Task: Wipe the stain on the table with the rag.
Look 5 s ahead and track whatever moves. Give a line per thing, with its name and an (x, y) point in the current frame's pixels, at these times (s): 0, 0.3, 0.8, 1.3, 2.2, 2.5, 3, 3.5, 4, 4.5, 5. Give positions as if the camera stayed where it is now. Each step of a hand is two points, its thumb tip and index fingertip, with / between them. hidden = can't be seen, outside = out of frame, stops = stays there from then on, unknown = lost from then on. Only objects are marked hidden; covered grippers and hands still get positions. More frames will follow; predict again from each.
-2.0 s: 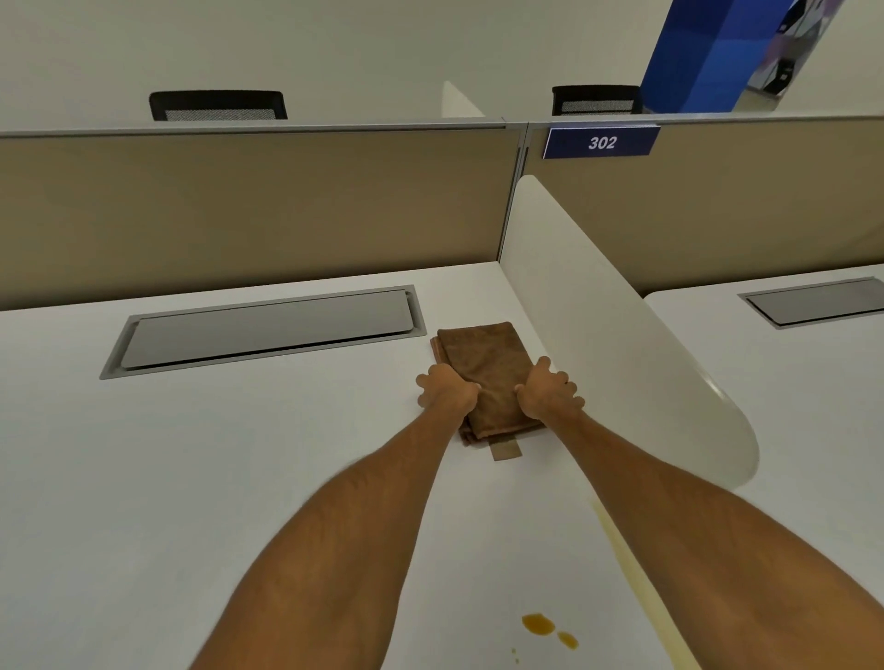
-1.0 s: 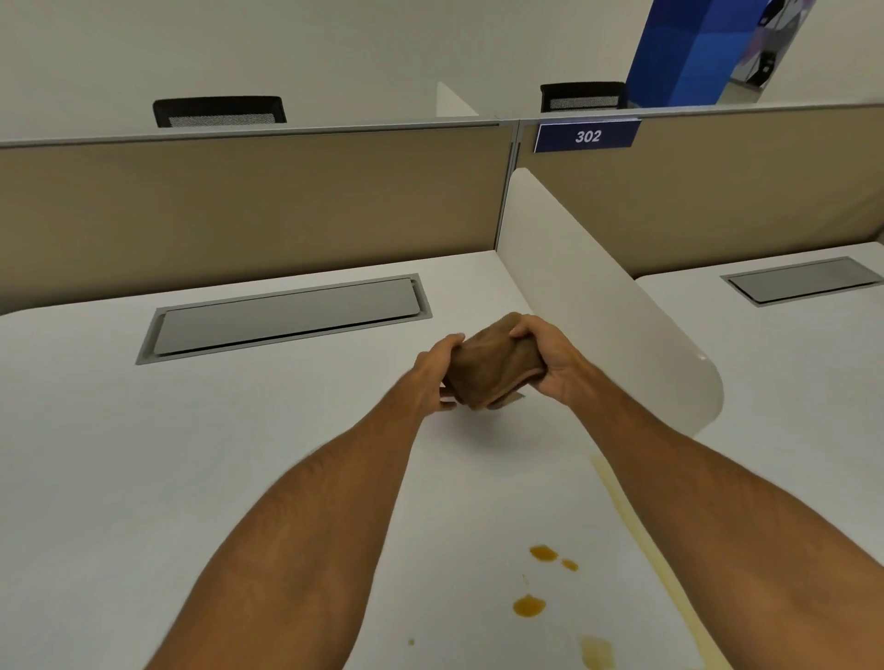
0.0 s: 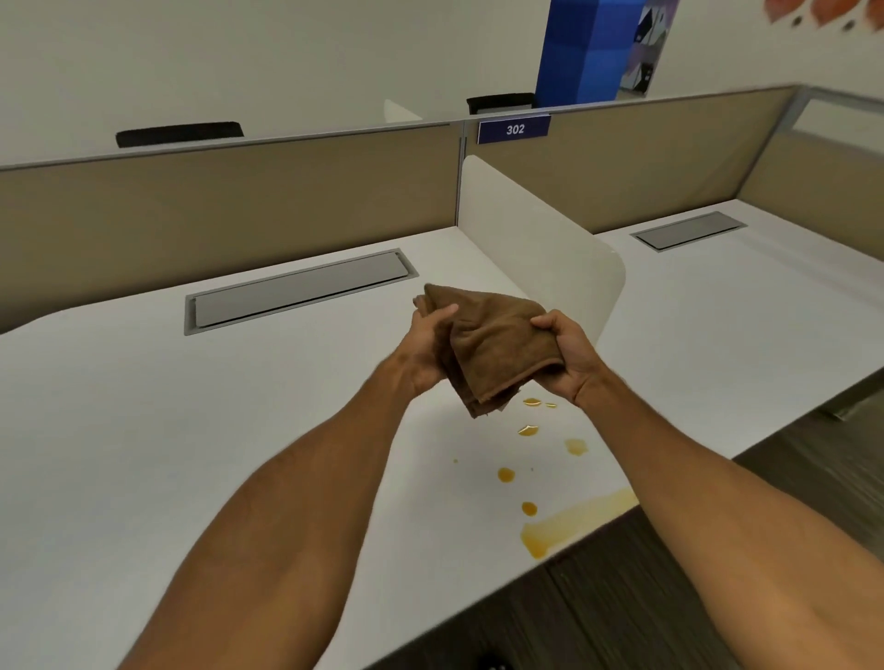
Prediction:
brown cloth rag: (492, 345) (495, 404) (498, 446) (502, 445) (509, 437) (469, 433) (516, 415) (529, 427) (534, 478) (553, 488) (575, 476)
left hand: (463, 314)/(458, 312) (475, 393)/(452, 355) (463, 436)/(438, 422) (425, 456)/(405, 421) (423, 458)/(405, 421) (426, 457)/(407, 421) (423, 457)/(406, 421) (423, 456)/(405, 422) (440, 463)/(409, 430) stops
right hand: (525, 326)/(511, 326) (524, 395)/(527, 375) (536, 445)/(545, 423) (458, 433)/(478, 398) (476, 436)/(476, 399) (427, 443)/(431, 405) (481, 423)/(482, 391) (496, 430)/(495, 397) (497, 484)/(493, 443) (524, 492)/(520, 450) (546, 479)/(541, 442)

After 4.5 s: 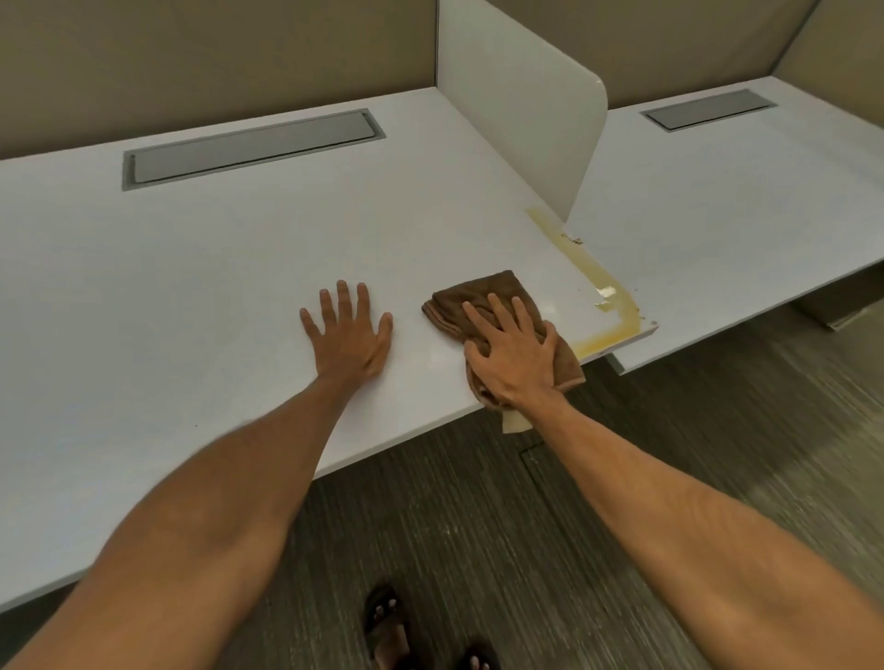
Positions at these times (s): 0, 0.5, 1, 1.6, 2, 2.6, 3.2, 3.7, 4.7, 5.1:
brown cloth rag: (501, 338) (526, 328) (459, 335) (515, 327) (545, 315) (596, 297) (577, 267) (569, 270) (514, 208) (545, 246)
left hand: (384, 316)/(356, 285) (385, 316)/(357, 286) (379, 314)/(356, 284) (385, 313)/(356, 283) (397, 310)/(357, 280) (476, 270)/(440, 242) stops
right hand: (470, 339)/(470, 301) (495, 328)/(495, 294) (417, 343)/(417, 305) (473, 333)/(470, 297) (517, 318)/(508, 289) (574, 298)/(566, 270) (544, 265)/(543, 238) (536, 268)/(533, 239) (488, 209)/(483, 187) (520, 250)/(512, 222)

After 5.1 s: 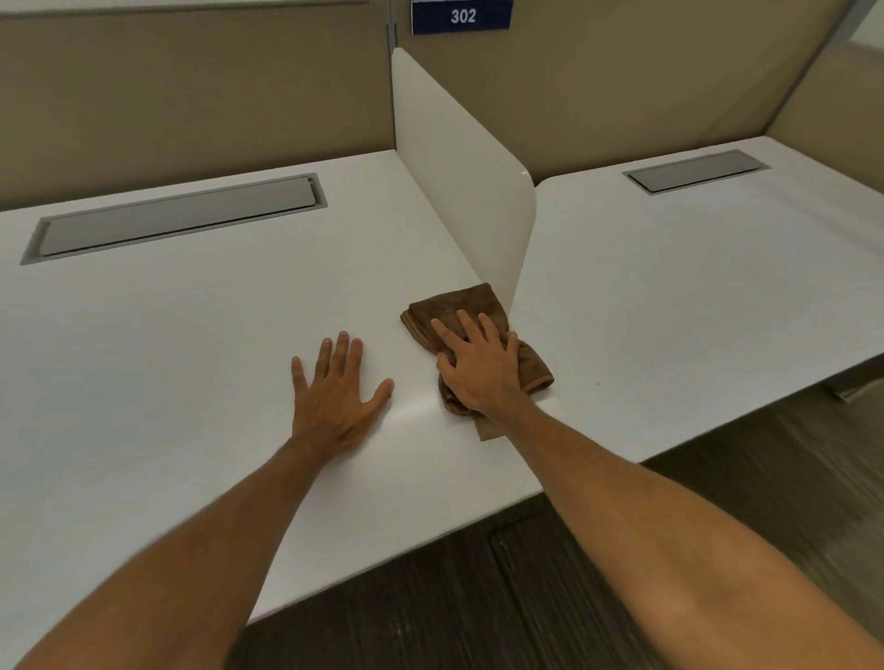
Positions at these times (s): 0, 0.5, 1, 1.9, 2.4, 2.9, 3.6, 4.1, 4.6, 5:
brown cloth rag: (475, 349) (506, 392) (520, 412) (558, 397) (552, 400) (540, 384) (587, 455) (573, 468) (551, 494) (551, 493)
left hand: (386, 378)/(352, 337) (387, 377)/(354, 338) (437, 358)/(421, 323) (505, 340)/(479, 312) (501, 337)/(479, 312) (491, 339)/(478, 311) (497, 343)/(478, 314) (497, 385)/(488, 350) (485, 398)/(482, 363) (486, 398)/(482, 361)
right hand: (444, 355)/(438, 319) (468, 389)/(468, 349) (482, 403)/(486, 364) (547, 368)/(538, 336) (546, 369)/(530, 363) (539, 352)/(523, 345) (578, 411)/(561, 402) (585, 431)/(586, 413) (559, 481)/(601, 458) (555, 487)/(584, 470)

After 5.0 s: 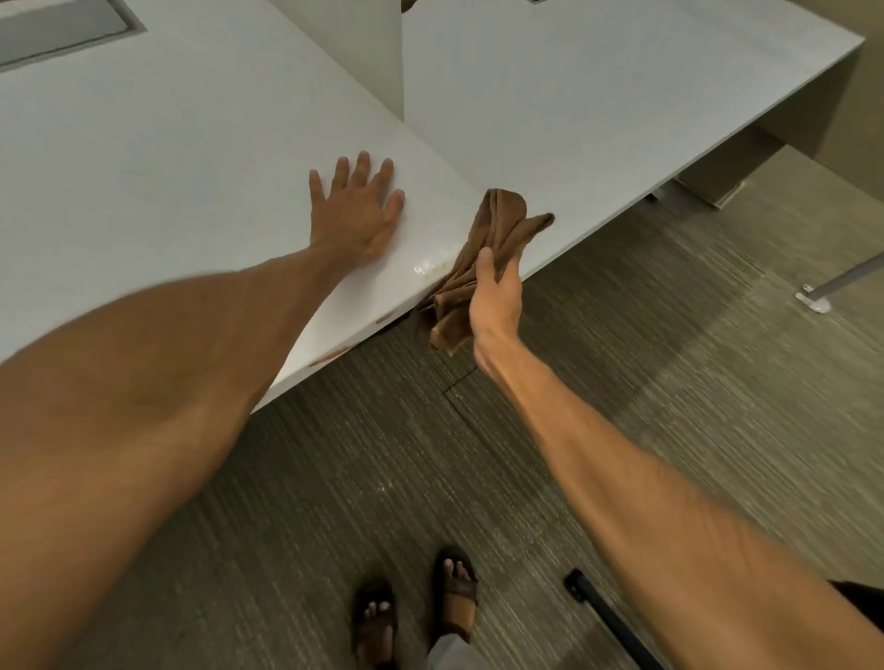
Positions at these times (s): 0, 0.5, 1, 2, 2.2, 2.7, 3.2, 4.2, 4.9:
brown cloth rag: (478, 271) (439, 301) (397, 330) (341, 362) (312, 377) (348, 331) (395, 318) (445, 255) (313, 210)
left hand: (395, 194)/(383, 161) (376, 206)/(371, 169) (364, 227)/(366, 196) (291, 262)/(294, 221) (290, 263)/(291, 221) (287, 264)/(289, 221) (287, 262)/(288, 220) (252, 222)/(240, 186) (189, 224)/(171, 192)
right hand: (479, 257)/(505, 244) (441, 290)/(459, 278) (390, 319)/(417, 303) (343, 336)/(387, 323) (297, 351)/(349, 317) (314, 320)/(362, 283) (397, 281)/(445, 245) (380, 248)/(386, 203) (235, 205)/(229, 166)

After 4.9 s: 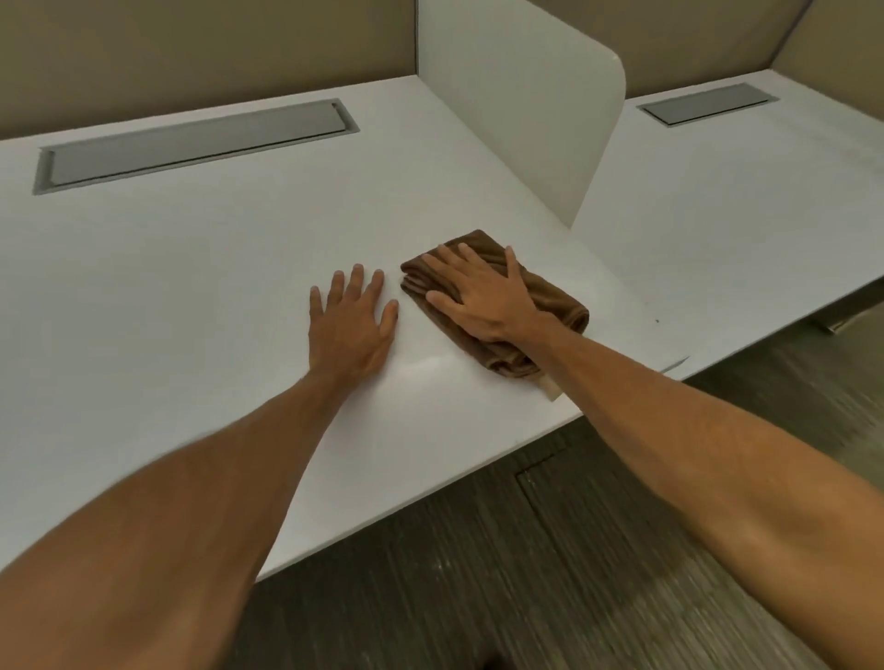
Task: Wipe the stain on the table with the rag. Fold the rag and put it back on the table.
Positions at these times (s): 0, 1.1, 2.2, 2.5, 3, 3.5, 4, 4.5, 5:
brown cloth rag: (493, 304) (577, 296) (592, 366) (544, 389) (466, 433) (405, 438) (399, 446) (395, 440) (480, 234)
left hand: (390, 302)/(375, 270) (390, 301)/(374, 270) (390, 329)/(376, 295) (389, 330)/(375, 296) (385, 334)/(378, 306) (357, 310)/(368, 333) (402, 342)/(382, 349) (393, 358)/(382, 350) (423, 251)/(404, 221)
right hand: (431, 292)/(428, 255) (585, 262)/(603, 259) (610, 347)/(661, 377) (563, 371)/(611, 407) (479, 412)/(546, 436) (387, 407)/(438, 361) (432, 342)/(449, 313) (446, 345)/(444, 331) (476, 147)/(473, 120)

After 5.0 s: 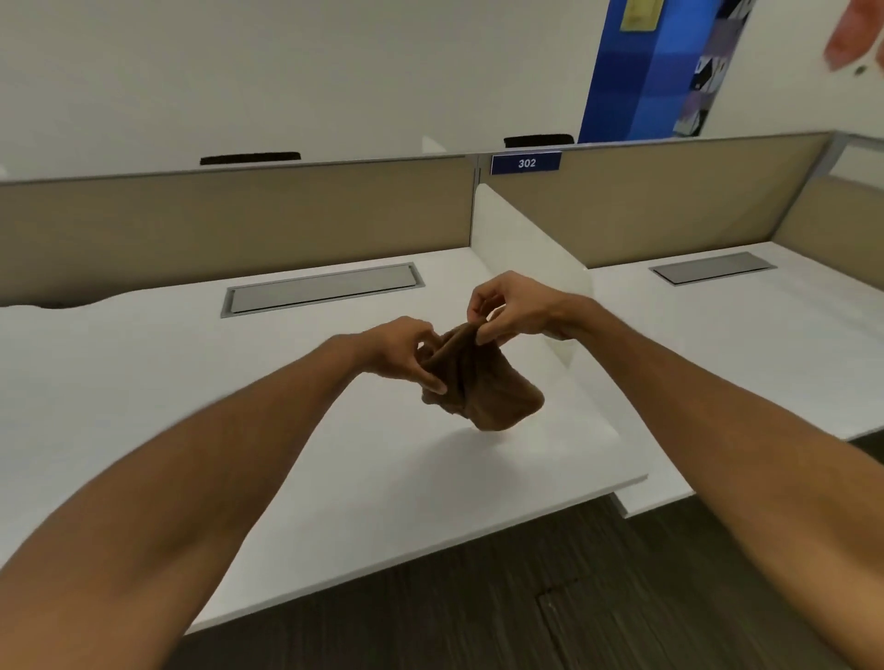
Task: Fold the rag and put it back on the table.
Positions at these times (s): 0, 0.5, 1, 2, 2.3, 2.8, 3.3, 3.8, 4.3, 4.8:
brown cloth rag: (479, 378) (476, 342) (447, 276) (469, 247) (469, 249) (467, 252) (462, 262) (453, 254) (464, 291) (458, 313)
left hand: (449, 384)/(441, 364) (446, 319)/(428, 324) (427, 257)/(417, 254) (438, 240)/(430, 258) (443, 240)/(438, 248) (435, 230)/(424, 212) (445, 246)/(439, 234) (438, 238)/(432, 227) (444, 256)/(440, 249) (448, 304)/(439, 295)
right hand: (477, 339)/(475, 329) (502, 284)/(502, 275) (491, 237)/(491, 230) (485, 206)/(485, 198) (487, 207)/(485, 200) (492, 208)/(485, 204) (471, 210)/(474, 207) (484, 224)/(481, 215) (486, 246)/(485, 242) (462, 300)/(466, 289)

